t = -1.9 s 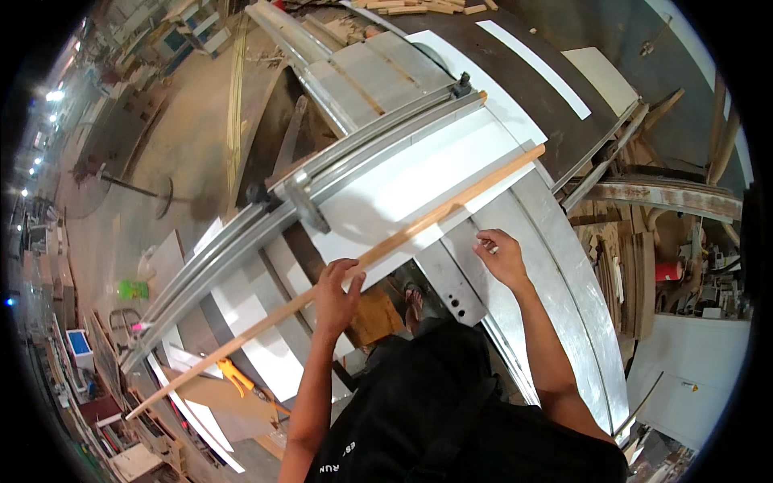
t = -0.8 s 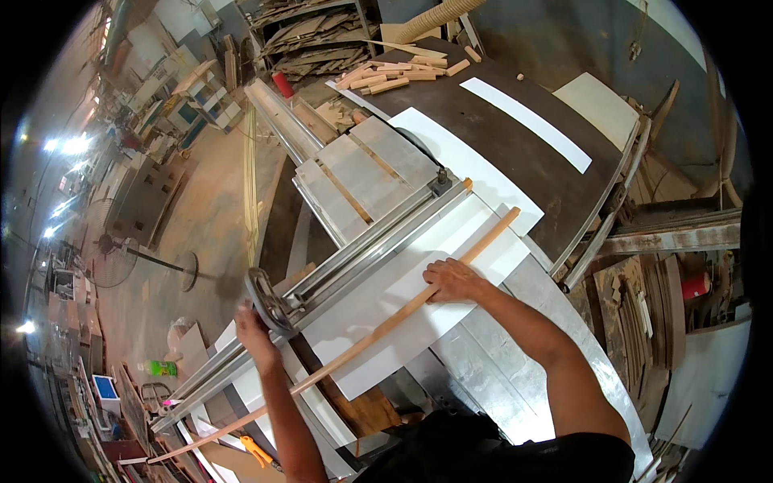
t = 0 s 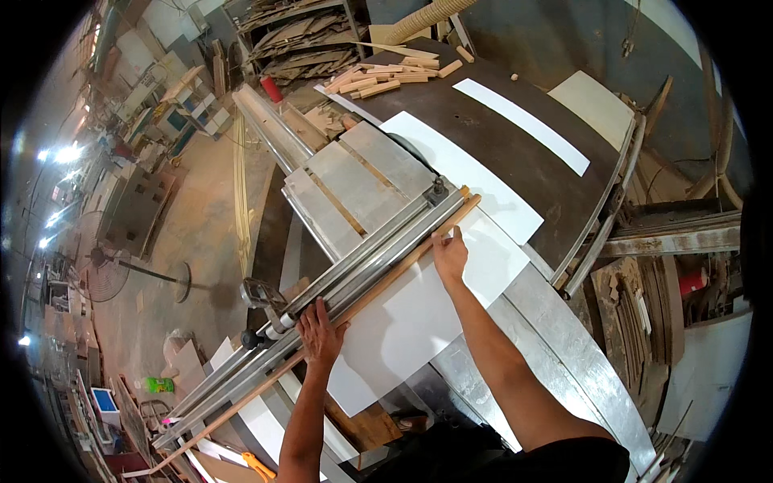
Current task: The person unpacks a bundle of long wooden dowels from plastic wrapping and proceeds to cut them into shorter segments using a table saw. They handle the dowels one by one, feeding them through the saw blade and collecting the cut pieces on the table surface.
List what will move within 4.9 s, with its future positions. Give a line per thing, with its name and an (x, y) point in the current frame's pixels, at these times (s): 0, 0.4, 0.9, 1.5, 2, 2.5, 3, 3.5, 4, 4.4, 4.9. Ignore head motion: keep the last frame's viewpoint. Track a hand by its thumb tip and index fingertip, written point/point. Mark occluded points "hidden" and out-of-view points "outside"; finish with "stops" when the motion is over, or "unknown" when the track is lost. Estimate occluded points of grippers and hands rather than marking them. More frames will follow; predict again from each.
long wooden dowel: (332, 325) (339, 318) (342, 315) stops
sliding saw table with metal fence: (356, 272) (356, 272) (369, 267) (361, 251) (359, 256) (359, 257) (359, 257) (352, 259) (348, 269) stops
left hand: (347, 325)/(319, 299) (350, 318)/(322, 295) (355, 314)/(326, 296) (347, 314)/(318, 295) (348, 312)/(319, 293) (347, 312)/(319, 294) (347, 310)/(319, 294) (348, 308)/(321, 294) (348, 303)/(324, 291) (350, 305)/(328, 294) (359, 297)/(333, 283)
right hand: (436, 237)/(450, 230) (437, 232)/(447, 232) (440, 228)/(448, 231) (429, 229)/(437, 228) (428, 226)/(436, 228) (426, 227)/(434, 227) (426, 226)/(434, 226) (424, 224)/(432, 225) (425, 220)/(435, 221) (430, 220)/(438, 223) (450, 215)/(452, 211)

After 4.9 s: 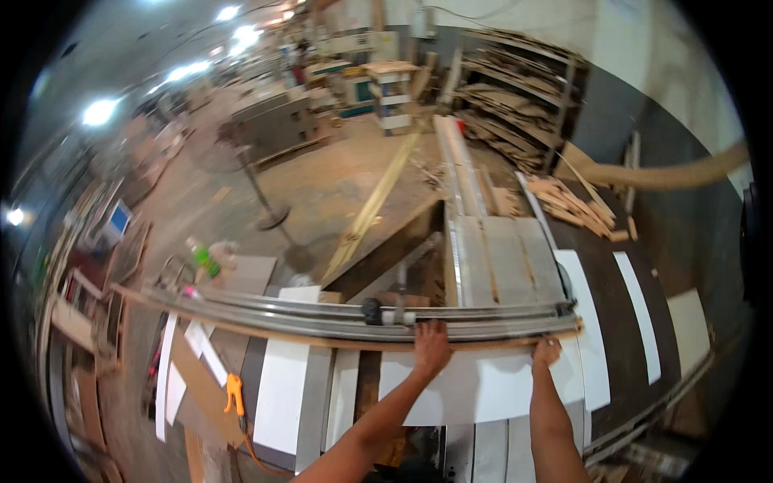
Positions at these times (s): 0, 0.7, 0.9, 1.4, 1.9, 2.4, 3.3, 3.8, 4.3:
long wooden dowel: (417, 348) (329, 379) (318, 398) (294, 402) (260, 399) (104, 365) (442, 411) (566, 369) (553, 413)
sliding saw table with metal fence: (459, 326) (440, 325) stops
left hand: (450, 348)/(441, 323) (387, 407)/(369, 391) (337, 428)/(319, 419) (306, 401)/(301, 406) (239, 374)/(247, 391) (46, 354)/(63, 375) (114, 86)/(93, 117) (172, 323)/(157, 312) (252, 411)/(243, 409)
right hand: (544, 337)/(546, 336) (537, 379)/(542, 377) (517, 421)/(529, 408) (496, 457)/(505, 444) (551, 432)/(573, 420) (540, 332)/(586, 293) unknown

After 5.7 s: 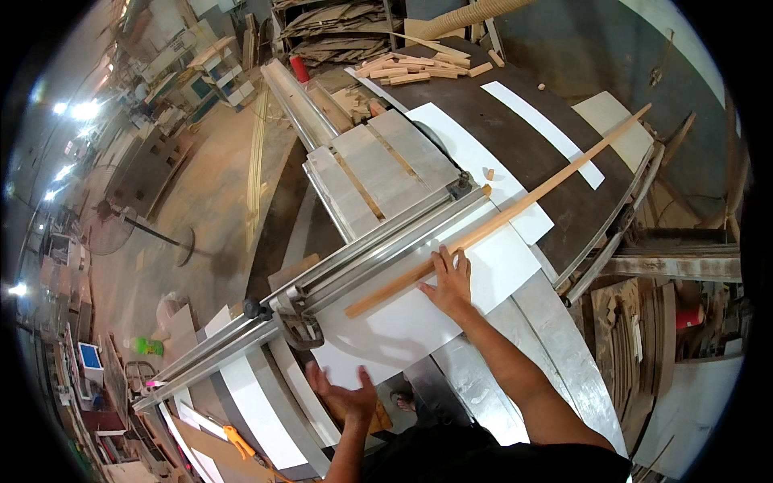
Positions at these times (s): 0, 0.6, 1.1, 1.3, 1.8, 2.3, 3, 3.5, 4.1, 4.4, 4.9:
long wooden dowel: (507, 215) (520, 206) (496, 201) (496, 196) (500, 193) (501, 194) (497, 190) (492, 191) (499, 194) stops
small wooden offcut: (488, 174) (488, 174) (488, 174) (488, 174) (488, 174) (488, 174) (488, 174) (523, 88) hidden hidden hidden
left hand: (357, 366)/(324, 363) (385, 308)/(371, 292) (381, 287)/(358, 259) (383, 288)/(361, 258) (381, 287)/(363, 258) (408, 272)/(384, 242) (454, 233)/(430, 208) stops
right hand: (422, 286)/(435, 253) (453, 270)/(457, 248) (448, 247)/(452, 229) (496, 216)/(497, 198) (524, 194)/(522, 176) (520, 198)/(518, 181) (513, 184)/(515, 171) (524, 131)/(536, 119) (539, 175)/(535, 164) stops

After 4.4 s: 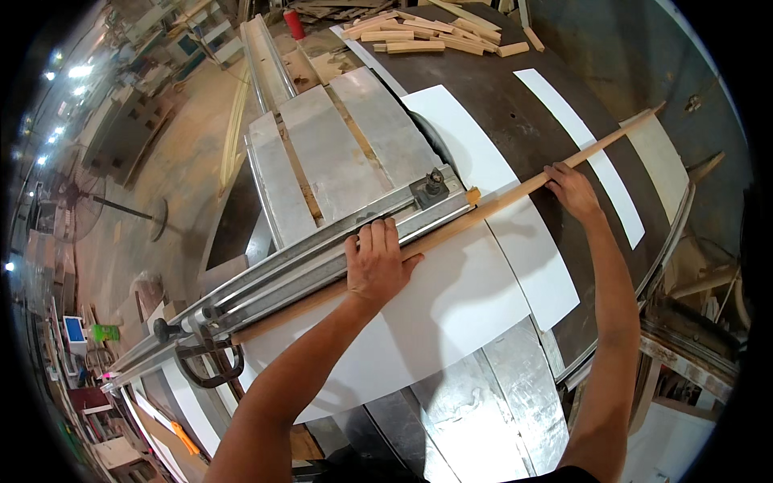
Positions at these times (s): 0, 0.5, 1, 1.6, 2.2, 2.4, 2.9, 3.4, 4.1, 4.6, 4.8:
long wooden dowel: (495, 205) (495, 205) (494, 206) (492, 206) (493, 206) (494, 205) (496, 204) (600, 183) (587, 184) (590, 218) (566, 232)
short wooden dowel segment: hidden hidden hidden hidden hidden hidden hidden (363, 275) (361, 276) (361, 283) (391, 336)
sliding saw table with metal fence: (314, 266) (313, 266) (314, 268) (312, 267) (314, 267) (314, 265) (313, 268) (316, 263) (313, 263) (296, 271) (296, 271)
left hand: (419, 258)/(388, 221) (418, 259)/(387, 221) (417, 259)/(387, 221) (419, 259)/(388, 220) (418, 259)/(387, 220) (417, 260)/(387, 221) (417, 259)/(387, 220) (419, 258)/(390, 218) (420, 257)/(394, 217) (364, 309)/(361, 281) (388, 357)/(400, 333)
right hand: (551, 184)/(549, 168) (550, 182)/(548, 169) (552, 183)/(548, 168) (552, 183)/(549, 168) (552, 184)/(549, 169) (551, 183)/(549, 169) (553, 186)/(550, 171) (573, 235)/(577, 207) (558, 243)/(560, 213) (553, 295)/(553, 264) (518, 312)/(521, 275)

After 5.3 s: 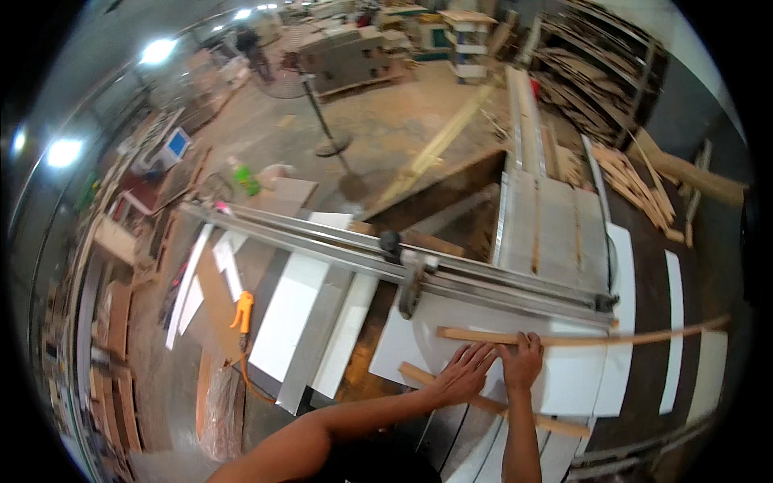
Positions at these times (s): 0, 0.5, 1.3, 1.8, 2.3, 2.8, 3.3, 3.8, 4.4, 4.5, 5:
long wooden dowel: (604, 341) (600, 336) (575, 331) (579, 333) (593, 333) stops
sliding saw table with metal fence: (477, 284) (477, 284) (477, 284) (477, 284) (494, 292) (498, 293) (499, 292) (501, 291) (506, 291) stops
left hand: (486, 376)/(496, 350) (489, 319)/(496, 293) (479, 312)/(495, 287) (558, 341)/(567, 302) (570, 336)/(577, 304) stops
right hand: (502, 348)/(520, 334) (570, 378)/(579, 366) (632, 348)/(639, 337) (628, 346)/(636, 337) (636, 345)/(645, 335) (650, 346)/(659, 336) stops

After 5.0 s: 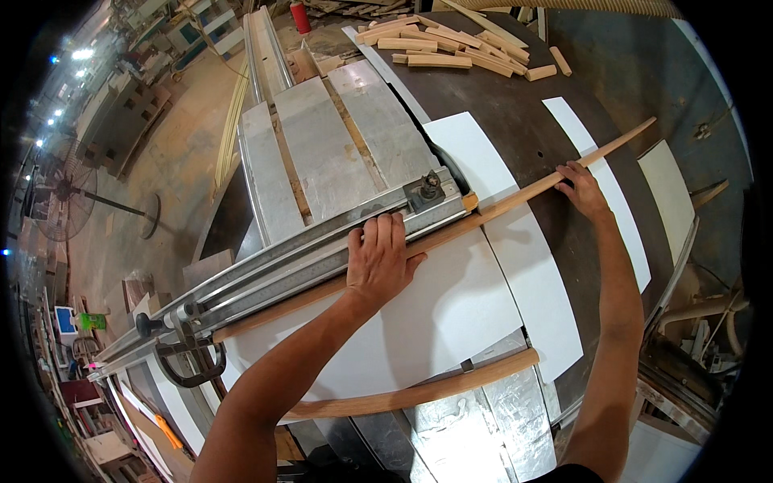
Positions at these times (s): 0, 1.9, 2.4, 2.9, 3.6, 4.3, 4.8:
short wooden dowel segment: (408, 397) (408, 397) (408, 397) (408, 397) (336, 394) (320, 460) hidden
short wooden dowel segment: hidden (345, 278) (343, 273) (339, 279) (343, 371) (316, 433) hidden
sliding saw table with metal fence: (296, 266) (258, 288) (263, 285) (241, 302) stops
left hand: (422, 257)/(394, 216) (437, 251)/(417, 214) (425, 232)/(419, 203) (382, 300)/(361, 262) (418, 378)/(410, 345) (337, 454)/(324, 431) unknown

